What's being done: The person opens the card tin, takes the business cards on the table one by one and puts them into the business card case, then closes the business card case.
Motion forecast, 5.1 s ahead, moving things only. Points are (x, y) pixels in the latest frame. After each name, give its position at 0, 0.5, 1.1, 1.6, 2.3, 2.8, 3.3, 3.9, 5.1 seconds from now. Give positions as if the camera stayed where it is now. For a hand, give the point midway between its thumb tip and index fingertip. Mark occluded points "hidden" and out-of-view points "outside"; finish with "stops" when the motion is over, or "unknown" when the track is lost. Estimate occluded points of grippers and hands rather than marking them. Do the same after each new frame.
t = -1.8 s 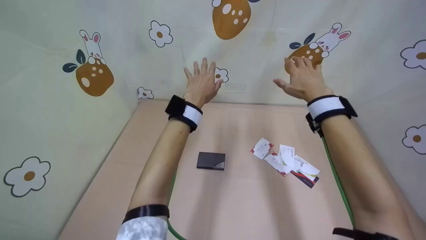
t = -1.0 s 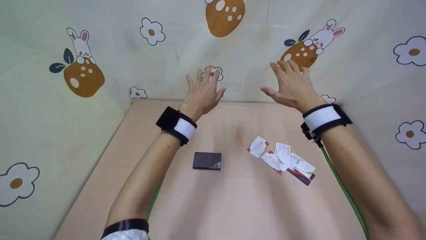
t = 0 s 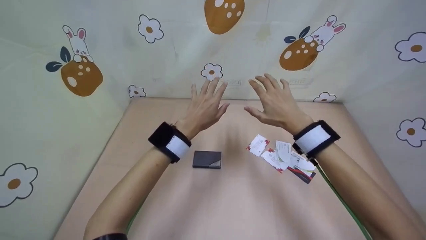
left hand: (224, 95) (221, 107) (218, 127) (209, 134) (205, 148) (197, 157) (193, 162) stops
right hand: (245, 96) (235, 110) (226, 127) (218, 139) (213, 150) (208, 156) (206, 165) (201, 167) (202, 166)

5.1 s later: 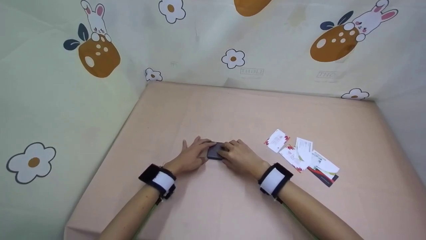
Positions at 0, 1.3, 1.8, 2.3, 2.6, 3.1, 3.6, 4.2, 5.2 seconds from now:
right hand: (217, 158) (221, 147) (221, 140) (222, 132) (223, 129) (225, 132) (226, 135) (228, 139) (253, 138)

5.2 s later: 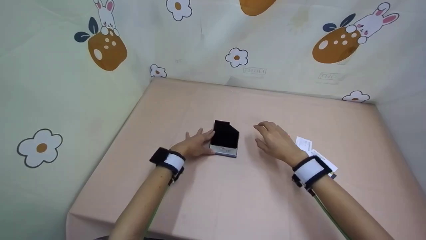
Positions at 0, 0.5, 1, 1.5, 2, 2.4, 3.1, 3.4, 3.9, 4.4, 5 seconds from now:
white business card: (304, 145) (304, 145) (304, 145) (304, 145) (304, 145) (304, 145) (301, 146) (301, 146) (300, 143) (295, 143) (293, 143)
right hand: (254, 134) (273, 138) (289, 135) (299, 140) (304, 151) (303, 154) (304, 156) (304, 155) (304, 154) (300, 156) (298, 157)

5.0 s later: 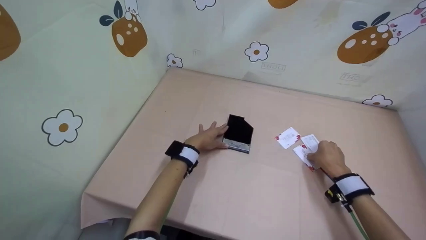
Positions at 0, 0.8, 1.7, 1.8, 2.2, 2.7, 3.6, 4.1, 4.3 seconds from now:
white business card: (311, 143) (310, 140) (291, 138) (288, 137) (274, 133) (264, 131) (248, 127) (240, 126) (238, 126)
right hand: (312, 158) (312, 153) (293, 148) (290, 147) (278, 142) (267, 139) (253, 131) (245, 130) (244, 131)

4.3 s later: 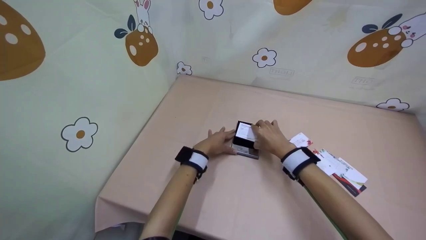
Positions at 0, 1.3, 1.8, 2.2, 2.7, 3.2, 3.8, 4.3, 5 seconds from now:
white business card: (247, 132) (246, 136) (245, 138) (244, 141) (242, 144) (243, 144) (242, 144) (246, 144) (246, 144)
right hand: (252, 137) (246, 139) (247, 141) (245, 145) (244, 149) (244, 150) (246, 149) (271, 136) (295, 143)

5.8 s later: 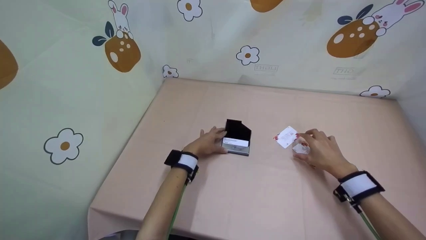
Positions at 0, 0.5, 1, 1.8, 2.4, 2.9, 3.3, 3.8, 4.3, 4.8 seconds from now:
red floral business card: (303, 150) (307, 152) (306, 152) (306, 152) (303, 155) (298, 156) (294, 154) (282, 151) (269, 145) (260, 139)
right hand: (295, 149) (305, 156) (307, 157) (305, 158) (303, 159) (301, 161) (302, 162) (292, 160) (275, 151) (264, 146)

